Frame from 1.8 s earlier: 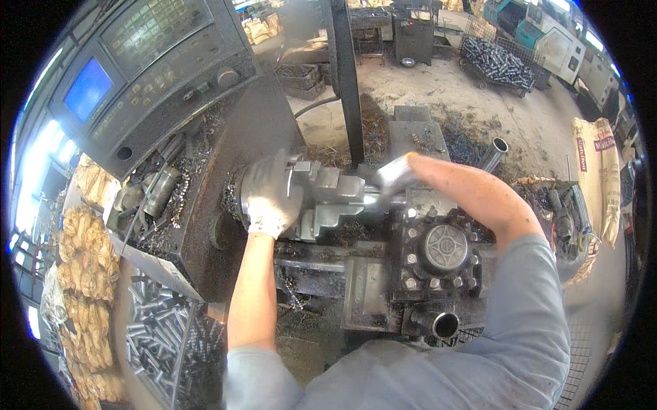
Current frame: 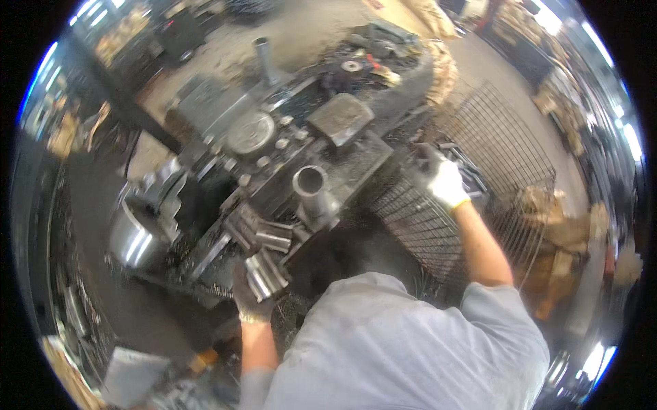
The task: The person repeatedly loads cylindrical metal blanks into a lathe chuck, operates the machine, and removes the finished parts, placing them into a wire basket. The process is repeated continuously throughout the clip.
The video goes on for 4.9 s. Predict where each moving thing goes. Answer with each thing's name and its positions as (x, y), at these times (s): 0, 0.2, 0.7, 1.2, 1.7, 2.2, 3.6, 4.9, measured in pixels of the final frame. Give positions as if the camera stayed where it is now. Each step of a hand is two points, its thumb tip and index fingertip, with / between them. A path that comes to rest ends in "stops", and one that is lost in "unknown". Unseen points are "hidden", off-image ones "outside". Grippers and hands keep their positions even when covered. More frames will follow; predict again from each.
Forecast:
shiny steel tube: (262, 273) (270, 275) (237, 286) hidden hidden hidden hidden hidden
shiny steel tube: (313, 195) (310, 194) (250, 233) (155, 211) (205, 151) (202, 160) (181, 172) hidden
left hand: (231, 259)/(257, 246) (247, 267)/(266, 253) (208, 270)/(226, 257) (229, 224)/(217, 216) (245, 342)/(245, 341) (222, 377)/(224, 366) (157, 257)/(144, 251) (448, 351)/(446, 348)
right hand: (413, 172)/(421, 150) (310, 213)/(313, 189) (263, 239)/(267, 226) (205, 208)/(161, 171) (236, 146)/(224, 136) (226, 160)/(217, 151) (307, 276)/(293, 269) (306, 392)/(301, 388)

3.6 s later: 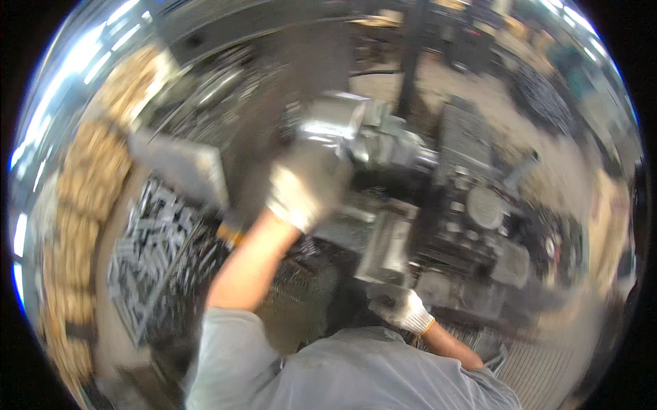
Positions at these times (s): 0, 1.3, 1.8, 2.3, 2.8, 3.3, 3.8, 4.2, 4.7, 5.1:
shiny steel tube: hidden hidden hidden hidden (138, 306) outside outside outside outside outside
shiny steel tube: hidden hidden hidden hidden hidden (118, 237) outside outside stops
left hand: (331, 163)/(331, 148) outside (182, 335)/(185, 336) (150, 279)/(141, 276) (152, 313)/(151, 314) (256, 402)/(268, 408) outside outside outside unknown
right hand: (373, 307)/(372, 292) (229, 327)/(229, 321) (161, 247)/(163, 238) (154, 250)/(159, 244) (173, 238)/(179, 231) (115, 256)/(119, 248) outside outside outside outside

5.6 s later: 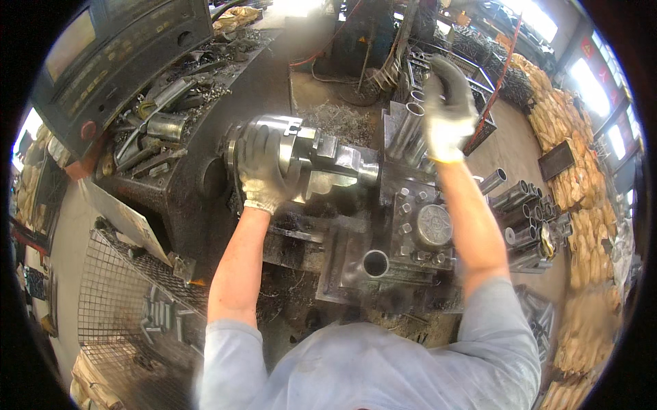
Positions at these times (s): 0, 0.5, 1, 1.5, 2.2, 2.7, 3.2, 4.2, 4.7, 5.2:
shiny steel tube: (370, 268) (370, 268) (370, 268) (370, 268) (370, 268) (367, 267) (305, 259) (394, 162) (371, 171) (373, 173)
shiny steel tube: (369, 169) (369, 169) (362, 167) (382, 167) (329, 294) (416, 299) stops
left hand: (295, 160)/(277, 129) (292, 159)/(275, 128) (292, 161)/(273, 129) (295, 163)/(276, 130) (328, 280)/(324, 273) (337, 288)/(322, 255) (280, 244)/(287, 229) (309, 256)/(308, 243) (180, 291)/(195, 292) (184, 279)/(192, 276)
right hand: (432, 80)/(434, 70) (352, 114)/(355, 111) (368, 185)/(373, 174) (408, 182)/(409, 162) (335, 325)/(346, 315) (390, 301)/(396, 286) (333, 305)/(341, 290) (416, 166)/(409, 145) (377, 193)/(376, 179) (412, 171)/(408, 148)

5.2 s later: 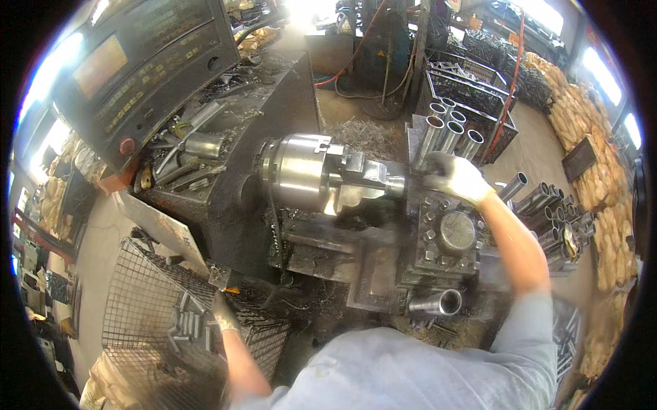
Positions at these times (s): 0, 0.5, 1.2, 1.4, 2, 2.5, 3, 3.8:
shiny steel tube: (436, 302) (436, 302) (436, 299) (399, 333) outside outside hidden hidden
left hand: (217, 289)/(225, 287) (172, 134)/(152, 111) (332, 377)/(326, 372) (317, 396)/(309, 390) outside outside outside unknown
right hand: (433, 181)/(428, 160) (490, 293)/(495, 281) (425, 310)/(432, 290) (389, 329)/(391, 325) outside outside unknown

